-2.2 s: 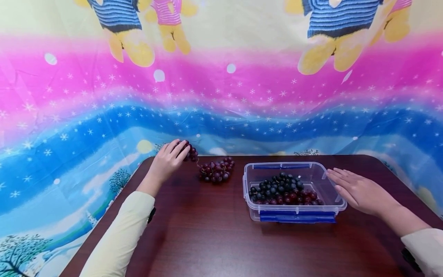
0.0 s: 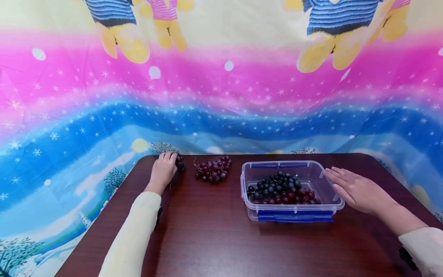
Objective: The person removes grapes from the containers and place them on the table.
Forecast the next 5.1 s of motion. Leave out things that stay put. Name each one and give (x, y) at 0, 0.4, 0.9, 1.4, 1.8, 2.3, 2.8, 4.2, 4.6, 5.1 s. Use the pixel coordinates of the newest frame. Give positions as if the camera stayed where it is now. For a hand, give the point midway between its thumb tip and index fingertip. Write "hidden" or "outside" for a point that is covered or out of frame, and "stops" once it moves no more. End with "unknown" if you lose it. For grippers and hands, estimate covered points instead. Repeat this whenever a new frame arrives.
left hand: (177, 159) (176, 161) (174, 161) (175, 163) (175, 163) (176, 163) (176, 162) (204, 158) (224, 163) (247, 168)

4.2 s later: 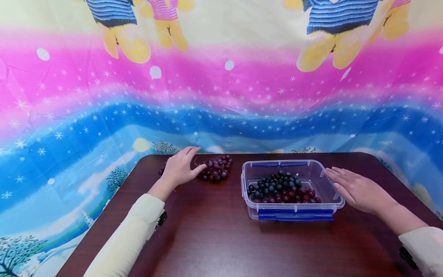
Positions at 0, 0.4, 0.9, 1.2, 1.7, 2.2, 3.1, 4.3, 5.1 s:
left hand: (205, 157) (224, 162) (247, 167) (261, 170) (275, 175) (280, 179) (280, 181) stops

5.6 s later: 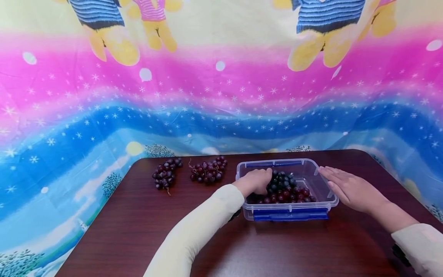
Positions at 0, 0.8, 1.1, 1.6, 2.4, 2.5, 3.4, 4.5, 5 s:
blue-black grape bunch: (275, 185) (275, 184) (276, 184) (276, 182) (275, 181) (275, 180) (276, 175) (268, 162) (253, 156)
left hand: (272, 181) (273, 180) (273, 180) (276, 176) (280, 170) (281, 170) (280, 166) (271, 150) (255, 145)

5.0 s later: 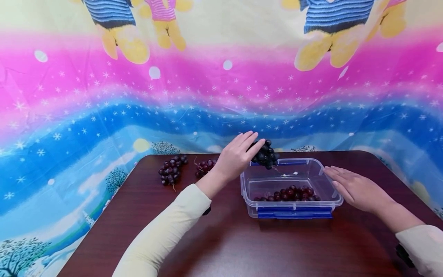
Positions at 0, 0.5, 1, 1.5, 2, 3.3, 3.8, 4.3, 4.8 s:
blue-black grape bunch: (259, 154) (242, 148) (226, 148) (214, 152) (209, 160) (212, 179) (213, 182) (210, 188) (209, 194)
left hand: (260, 143) (243, 139) (224, 138) (210, 143) (205, 150) (210, 171) (211, 176) (207, 183) (205, 191)

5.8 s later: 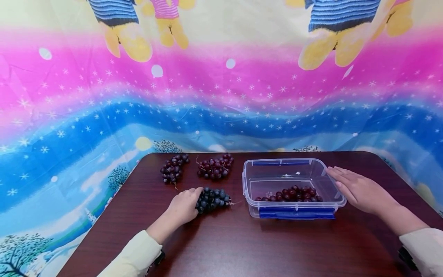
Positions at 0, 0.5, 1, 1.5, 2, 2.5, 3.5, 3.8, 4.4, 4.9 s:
left hand: (200, 199) (201, 202) (203, 203) (205, 202) (206, 201) (209, 202) (219, 192) (227, 185) (251, 174) (274, 176)

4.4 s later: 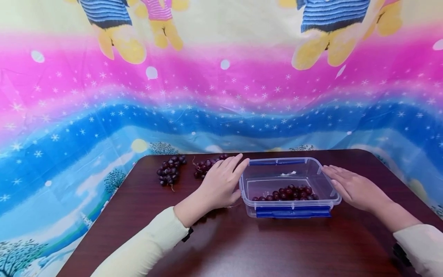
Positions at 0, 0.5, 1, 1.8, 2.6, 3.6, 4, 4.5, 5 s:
left hand: (247, 174) (270, 176) (290, 182) (302, 192) stops

